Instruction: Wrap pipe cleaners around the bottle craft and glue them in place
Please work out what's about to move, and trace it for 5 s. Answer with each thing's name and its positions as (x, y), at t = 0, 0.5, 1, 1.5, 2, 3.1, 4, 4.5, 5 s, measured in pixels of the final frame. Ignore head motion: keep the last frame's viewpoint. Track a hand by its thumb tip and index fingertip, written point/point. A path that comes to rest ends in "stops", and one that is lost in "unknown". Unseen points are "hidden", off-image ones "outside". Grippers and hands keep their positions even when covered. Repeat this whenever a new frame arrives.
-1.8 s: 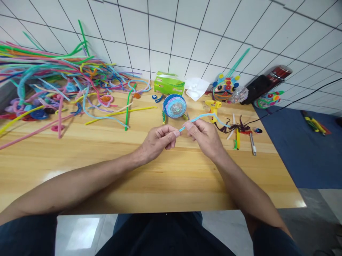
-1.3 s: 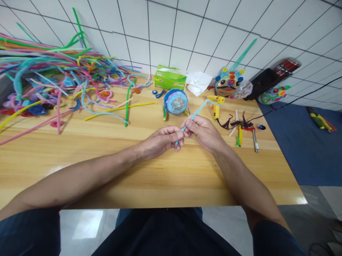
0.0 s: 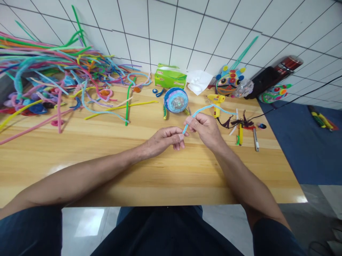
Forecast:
light blue pipe cleaner: (207, 107) (214, 109) (204, 125) (207, 143) (197, 141) stops
yellow hot glue gun: (217, 102) (217, 102) (217, 102) (217, 102) (217, 102) (217, 102) (210, 100) (200, 106) (196, 108)
left hand: (188, 137)/(186, 141) (187, 134)/(181, 138) (189, 134)/(179, 139) (172, 109)/(168, 105) (180, 104)/(168, 84) (178, 114)/(175, 90) stops
right hand: (181, 115)/(187, 128) (183, 112)/(192, 127) (188, 124)/(190, 125) (182, 126)/(183, 129) (213, 109)/(216, 108) (211, 111)/(216, 110) (201, 108)/(201, 109) (193, 114)/(195, 115) (191, 116)/(191, 114)

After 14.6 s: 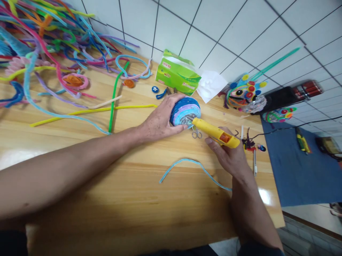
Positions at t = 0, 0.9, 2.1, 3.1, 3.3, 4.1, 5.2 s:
yellow hot glue gun: (215, 133) (214, 133) (214, 133) (214, 133) (215, 133) (219, 129) (241, 121)
right hand: (204, 138)/(207, 141) (203, 138)/(204, 140) (203, 137)/(206, 141) (203, 137)/(211, 143) (204, 138)/(211, 144) (209, 134)/(216, 138) (183, 159)/(181, 153)

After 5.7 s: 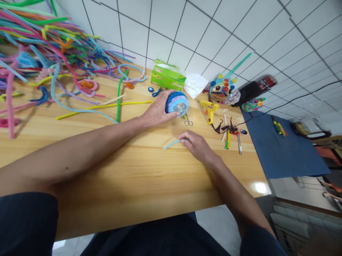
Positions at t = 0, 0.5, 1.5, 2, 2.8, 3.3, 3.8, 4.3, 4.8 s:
light blue pipe cleaner: (184, 139) (204, 107) (199, 101) (198, 101) (197, 102) (197, 102) (197, 102) (196, 102) (200, 99)
left hand: (179, 116)/(175, 91) (180, 116)/(176, 92) (181, 117)/(176, 92) (177, 108)/(177, 93) (177, 108)/(177, 93) (177, 108)/(177, 93) (177, 107)/(176, 93) stops
right hand: (180, 140)/(178, 142) (191, 109)/(191, 109) (183, 100)/(189, 103) (184, 102)/(186, 103) (185, 103)/(186, 104) (185, 103)/(186, 104) (184, 103)/(185, 104) (178, 101)/(182, 100) (183, 95)/(185, 92)

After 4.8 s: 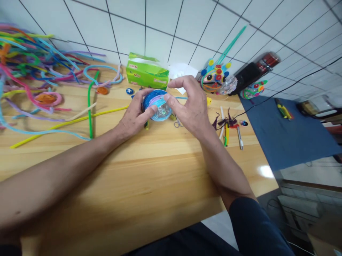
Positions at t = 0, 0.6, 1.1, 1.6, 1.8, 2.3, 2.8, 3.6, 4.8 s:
yellow hot glue gun: (209, 102) (209, 102) (209, 102) (209, 102) (209, 102) (206, 107) (239, 96) (243, 113) (211, 137)
left hand: (157, 109)/(155, 92) (155, 106)/(151, 92) (152, 104)/(146, 90) (153, 104)/(147, 89) (153, 104)/(148, 90) (153, 105)/(150, 91) (155, 105)/(152, 91) (166, 110)/(160, 97) (203, 143)/(194, 140)
right hand: (163, 96)/(164, 92) (157, 156)/(156, 157) (156, 149)/(156, 153) (203, 109)/(206, 102) (202, 110)/(206, 103) (200, 113)/(198, 111) (213, 110)/(216, 111) (208, 120)/(212, 120) (221, 130)/(221, 131)

